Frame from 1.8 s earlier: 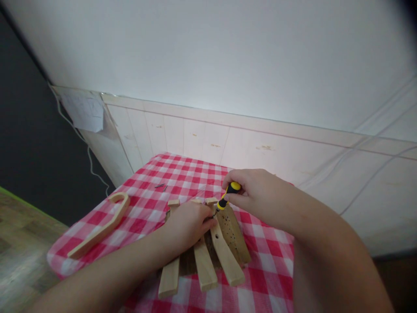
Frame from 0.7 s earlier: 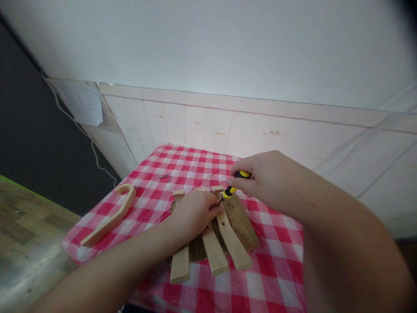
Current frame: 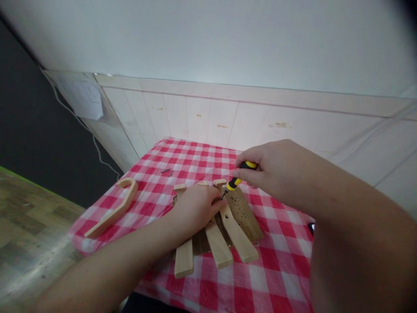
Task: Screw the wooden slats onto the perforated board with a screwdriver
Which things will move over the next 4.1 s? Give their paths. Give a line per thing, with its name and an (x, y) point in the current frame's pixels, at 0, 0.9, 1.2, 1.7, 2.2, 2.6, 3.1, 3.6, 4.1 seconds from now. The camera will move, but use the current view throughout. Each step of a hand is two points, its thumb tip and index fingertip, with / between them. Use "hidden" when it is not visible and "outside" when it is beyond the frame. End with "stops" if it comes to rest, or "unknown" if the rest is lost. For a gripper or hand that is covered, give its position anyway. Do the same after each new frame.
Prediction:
yellow and black screwdriver: (238, 177) (238, 178) (235, 179) (239, 175) (237, 176) (228, 175) (233, 174) (230, 175) (229, 176)
left hand: (223, 201)/(216, 207) (223, 200)/(216, 206) (223, 200)/(217, 206) (223, 201)/(217, 207) (223, 200)/(217, 206) (223, 200)/(217, 206) (222, 200)/(215, 207) (222, 201)/(215, 207) (225, 212)/(216, 211)
right hand: (237, 171)/(244, 180) (235, 174)/(244, 179) (235, 175)/(242, 182) (237, 166)/(239, 171) (238, 167)/(239, 173) (227, 165)/(225, 169) (228, 162)/(229, 171) (222, 164)/(217, 165) (223, 160)/(224, 169)

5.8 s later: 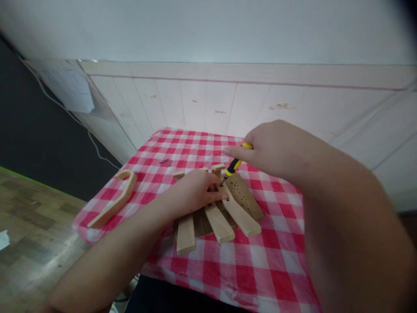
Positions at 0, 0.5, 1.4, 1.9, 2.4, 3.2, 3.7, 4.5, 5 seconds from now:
yellow and black screwdriver: (235, 163) (237, 163) (238, 164) (238, 165) (225, 162) (237, 161) (233, 162) (227, 163) (228, 167)
right hand: (225, 150)/(240, 156) (233, 148)/(247, 156) (232, 157)/(242, 168) (230, 143)/(239, 151) (217, 146)/(224, 152) (242, 159)/(231, 163) unknown

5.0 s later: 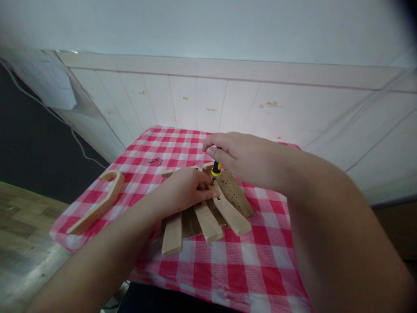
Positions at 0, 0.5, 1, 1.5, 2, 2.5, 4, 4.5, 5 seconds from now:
yellow and black screwdriver: (218, 165) (221, 164) (224, 167) (221, 160) (216, 161) (209, 162) (217, 161) (211, 163) (218, 164)
right hand: (212, 151)/(211, 160) (219, 155)/(225, 161) (220, 161)/(224, 168) (222, 147)/(233, 156) (214, 150)/(225, 153) (210, 156)/(210, 159) (218, 157)/(217, 156) (209, 153)/(211, 160) (218, 153)/(212, 149)

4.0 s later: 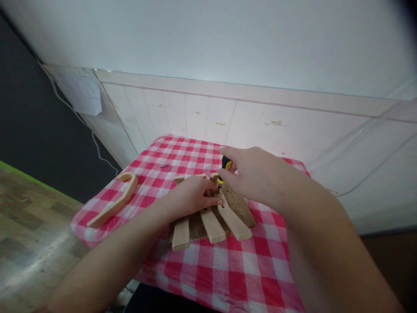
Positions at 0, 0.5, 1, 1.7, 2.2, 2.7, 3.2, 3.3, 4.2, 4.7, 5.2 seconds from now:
yellow and black screwdriver: (224, 172) (219, 174) (225, 175) (223, 174) (229, 179) (225, 173) (229, 175) (233, 168) (256, 132) (216, 147) (225, 165)
left hand: (221, 204)/(215, 203) (221, 203)/(214, 204) (221, 203)/(214, 203) (221, 204)/(212, 204) (221, 204)/(213, 203) (219, 202)/(215, 202) (216, 193)/(217, 199) (216, 192)/(219, 195) (185, 156)/(196, 156) (167, 162)/(170, 160) (169, 173)/(169, 173)
right hand: (226, 169)/(225, 168) (218, 166)/(219, 171) (226, 166)/(220, 161) (218, 162)/(237, 175) (222, 163)/(241, 176) (225, 168)/(227, 172) (229, 168)/(243, 176) (238, 165)/(245, 172) (276, 122)/(262, 119) (229, 143)/(230, 140) (231, 161)/(229, 164)

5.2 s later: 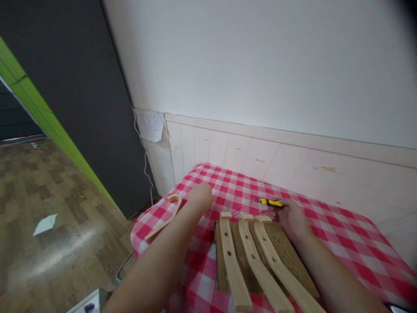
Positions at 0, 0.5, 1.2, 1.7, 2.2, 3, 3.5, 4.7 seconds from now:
yellow and black screwdriver: (269, 203) (268, 204) (269, 203) hidden hidden (324, 221) (304, 227) (303, 234)
small dark screw: hidden hidden (251, 198) hidden hidden (279, 257) (279, 252) (276, 254)
left hand: (210, 199)/(209, 199) (208, 196)/(209, 197) (248, 198)/(251, 199) (284, 251)/(289, 257) (280, 254)/(285, 262) (275, 260)/(279, 260) (274, 257)/(275, 261) (272, 257)/(273, 259)
right hand: (277, 200)/(273, 202) (271, 202)/(266, 201) (269, 196)/(261, 194) unknown

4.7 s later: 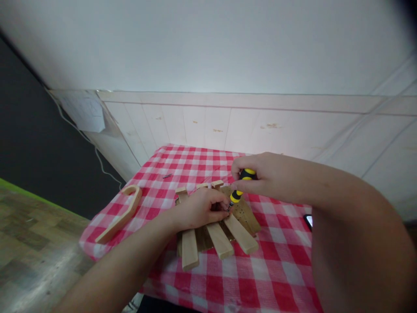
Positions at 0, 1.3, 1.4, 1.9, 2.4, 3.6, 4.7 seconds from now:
yellow and black screwdriver: (240, 187) (241, 187) (242, 187) (242, 189) (233, 189) (232, 188) (233, 194)
right hand: (235, 184)/(244, 187) (236, 183)/(246, 187) (237, 181)/(245, 185) (235, 185)/(245, 189) (232, 180)/(241, 191) (230, 177)/(242, 186) (224, 175)/(240, 189)

